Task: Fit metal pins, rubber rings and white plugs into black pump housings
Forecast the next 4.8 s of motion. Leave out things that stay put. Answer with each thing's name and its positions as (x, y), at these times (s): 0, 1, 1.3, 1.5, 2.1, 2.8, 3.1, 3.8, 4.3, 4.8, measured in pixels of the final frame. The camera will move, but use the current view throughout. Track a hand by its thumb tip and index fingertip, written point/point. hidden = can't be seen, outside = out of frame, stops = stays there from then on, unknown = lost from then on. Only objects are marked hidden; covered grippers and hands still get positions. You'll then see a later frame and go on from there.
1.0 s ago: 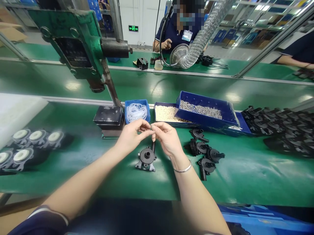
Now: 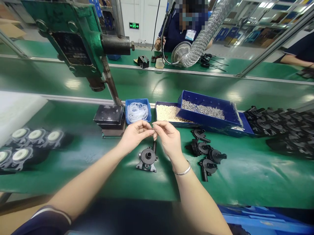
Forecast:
left hand: (156, 131)/(152, 129) (156, 133)/(152, 129) (155, 132)/(153, 131) (154, 132)/(153, 133) (149, 142)/(152, 141) (149, 133)/(152, 134) (151, 144)/(151, 144) (151, 132)/(154, 126) (152, 127)/(151, 129) (145, 134)/(145, 132)
right hand: (154, 126)/(153, 125) (154, 125)/(154, 124) (154, 125)/(153, 124) (153, 125)/(152, 125) (165, 120)/(166, 122) (161, 121)/(162, 121) (163, 121)/(163, 121) (157, 126)/(152, 126) (155, 129)/(150, 126) (159, 125)/(158, 119)

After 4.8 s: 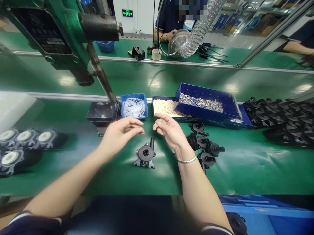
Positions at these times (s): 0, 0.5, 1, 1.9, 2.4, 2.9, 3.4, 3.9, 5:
assembled black pump housing: (145, 155) (147, 155) (147, 154) (147, 156) (147, 156) (148, 155) (146, 154) (148, 157) (148, 161)
left hand: (142, 131)/(142, 129) (145, 162)/(144, 164) (143, 161)/(143, 164) (143, 163)/(146, 166) (139, 166)/(145, 166) (142, 166)/(147, 165) (142, 168)/(140, 147) (145, 169)/(147, 151) (143, 173)/(145, 155)
right hand: (156, 121)/(155, 115) (156, 126)/(158, 124) (153, 151)/(156, 155) (157, 158)/(154, 158) (160, 162)/(154, 157) (190, 97)/(191, 88) (151, 162)/(148, 152) (150, 174)/(145, 166) (142, 175)/(142, 163)

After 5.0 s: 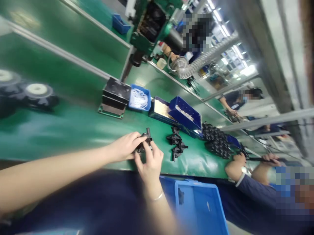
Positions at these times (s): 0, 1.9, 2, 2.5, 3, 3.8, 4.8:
metal shaft pin: hidden hidden hidden hidden hidden (147, 118) (141, 121)
left hand: (136, 153)/(146, 138) (143, 147)/(150, 139) (158, 129)/(161, 122) (164, 111)/(161, 112) (164, 120)/(159, 121) (144, 119)/(140, 123) (141, 115)/(139, 119)
right hand: (138, 153)/(143, 143) (197, 130)/(197, 129) (192, 125)/(193, 125) (195, 123)/(193, 127) unknown

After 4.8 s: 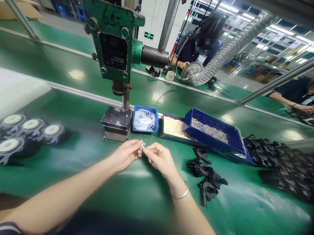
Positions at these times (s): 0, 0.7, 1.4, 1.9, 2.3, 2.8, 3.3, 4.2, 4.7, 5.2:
black pump cover with spout: (195, 168) (195, 168) (195, 168) (195, 168) (194, 166) (141, 149) (141, 145) (136, 147) (137, 146) (139, 144)
metal shaft pin: (144, 149) (145, 150) (146, 150) (152, 152) (193, 169) (155, 167) (159, 144) (140, 150) (140, 150) (139, 154)
small white plug: (142, 146) (143, 146) (144, 148) (151, 150) (191, 166) (155, 164) (157, 141) (139, 148) (138, 148) hidden
left hand: (144, 142)/(143, 146) (144, 143)/(144, 147) (146, 145)/(148, 148) (147, 156)/(150, 143) (150, 156)/(151, 143) (140, 163)/(148, 138) (140, 143)/(144, 134) (131, 133)/(143, 138) (133, 139)/(144, 137) (141, 146)/(148, 138)
right hand: (143, 150)/(147, 153) (146, 150)/(145, 155) (148, 150)/(148, 156) (157, 153)/(153, 154) (194, 175)/(192, 173) (153, 167)/(152, 170) (159, 145)/(157, 148) (141, 153)/(140, 155) (142, 154)/(140, 157) (141, 151)/(142, 147)

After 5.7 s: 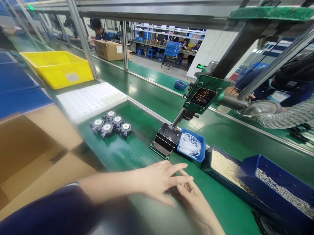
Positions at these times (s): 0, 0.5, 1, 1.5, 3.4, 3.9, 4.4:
black pump cover with spout: (185, 172) (187, 179) (176, 162) (169, 169) (177, 127) (176, 128) (181, 188)
pump body with white rotor: (126, 129) (131, 136) (164, 171) (161, 173) (173, 133) (174, 134) (176, 194)
left hand: (175, 203)/(193, 177) (131, 145)/(139, 135) (164, 189)/(173, 158) (163, 186)/(171, 154) (178, 141)/(180, 124) (177, 142)/(178, 123) (179, 202)/(185, 188)
right hand: (179, 182)/(175, 167) (191, 176)/(188, 177) (178, 159)/(181, 163) (165, 168)/(170, 167) unknown

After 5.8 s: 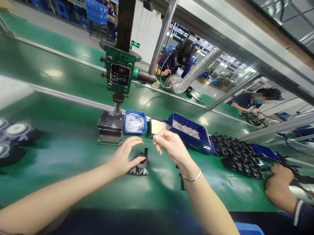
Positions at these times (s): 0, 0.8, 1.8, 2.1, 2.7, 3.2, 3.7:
left hand: (143, 157)/(143, 143) (141, 159)/(146, 160) (134, 163)/(133, 163) (132, 167)/(134, 163) (151, 152)/(152, 152) (143, 153)/(145, 154) (138, 171)/(146, 151)
right hand: (154, 137)/(156, 142) (144, 149)/(147, 157) (159, 148)/(159, 156) (156, 149)/(156, 158) (160, 149)/(156, 157) (159, 152)/(159, 156) (151, 162)/(147, 161)

